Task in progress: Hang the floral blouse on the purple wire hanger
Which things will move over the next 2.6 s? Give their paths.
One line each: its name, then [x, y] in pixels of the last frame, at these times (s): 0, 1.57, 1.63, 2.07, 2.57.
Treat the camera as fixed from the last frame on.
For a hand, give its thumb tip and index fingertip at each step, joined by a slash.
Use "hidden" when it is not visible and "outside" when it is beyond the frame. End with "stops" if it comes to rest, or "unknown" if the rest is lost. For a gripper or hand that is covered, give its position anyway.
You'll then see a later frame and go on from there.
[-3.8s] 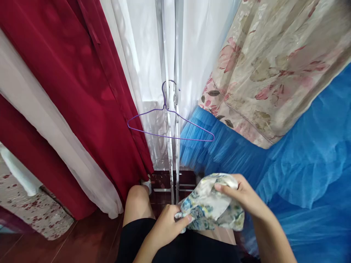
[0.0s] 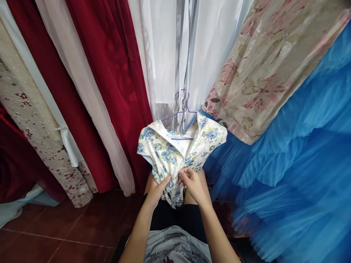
white and blue floral blouse: [178, 157] [180, 157] [181, 157] [179, 152] [189, 157]
right hand: [179, 169]/[181, 175] [191, 126]/[192, 128] [191, 127]/[192, 129] [183, 144]/[185, 148] [203, 162]/[204, 168]

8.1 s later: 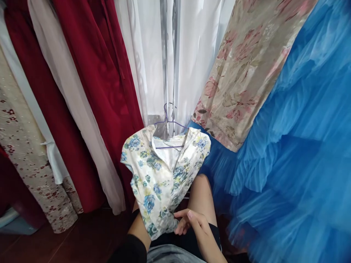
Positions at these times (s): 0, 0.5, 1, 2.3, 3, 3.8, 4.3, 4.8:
white and blue floral blouse: hidden [162, 168] [165, 164] [169, 165] [172, 168] [174, 158] [178, 181] [176, 193]
right hand: [188, 209]/[173, 216] [181, 189]/[178, 195] [177, 172]/[179, 180] [175, 165]/[176, 169] [175, 138]/[177, 142] [170, 162]/[171, 166] [192, 169]/[190, 173] [174, 185]/[177, 185]

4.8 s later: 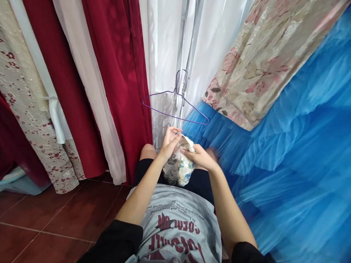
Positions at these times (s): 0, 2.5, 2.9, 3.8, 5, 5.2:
white and blue floral blouse: [179, 162] [146, 153] [176, 128] [178, 137] [177, 138] [179, 141]
purple wire hanger: [176, 102] [159, 115] [184, 91] [183, 96] [183, 96] [184, 101]
left hand: [180, 133]/[180, 131] [189, 108]/[188, 99] [155, 110]/[157, 114] [170, 129]/[167, 121] [164, 128]/[161, 123] [168, 137]/[165, 133]
right hand: [179, 153]/[181, 156] [184, 130]/[190, 111] [205, 113]/[212, 101] [209, 115]/[215, 105] [207, 117]/[210, 105] [206, 122]/[211, 102]

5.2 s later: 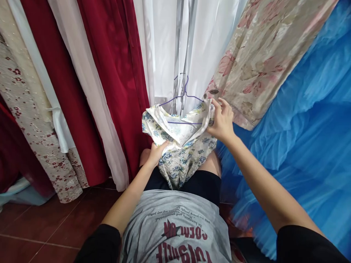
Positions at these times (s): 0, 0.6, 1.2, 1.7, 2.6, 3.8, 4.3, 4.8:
white and blue floral blouse: [180, 145] [179, 141] [181, 139] [179, 137] [181, 140] [179, 135] [187, 145] [188, 165]
left hand: [169, 141]/[166, 137] [158, 144]/[149, 137] [183, 161]/[182, 162] [182, 167]/[185, 168] [183, 105]/[185, 106] [143, 94]/[144, 96] [162, 131]/[161, 133] [193, 138]/[196, 140]
right hand: [206, 124]/[210, 105] [177, 157]/[180, 156] [183, 146]/[180, 142] [186, 107]/[184, 103] [184, 108]/[188, 111] [186, 125]/[184, 129] [194, 155]/[198, 159] [183, 147]/[181, 147]

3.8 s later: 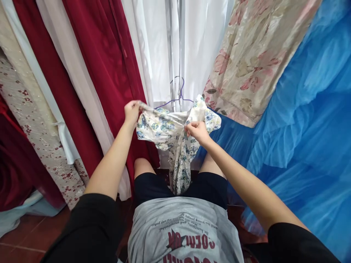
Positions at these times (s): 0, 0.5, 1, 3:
white and blue floral blouse: [180, 137] [189, 147] [191, 168] [176, 148]
left hand: [141, 101]/[142, 103] [163, 136]/[162, 137] [193, 140]/[197, 141] [158, 118]/[152, 118]
right hand: [185, 127]/[184, 132] [197, 157]/[202, 160] [183, 150]/[182, 150] [193, 127]/[194, 131]

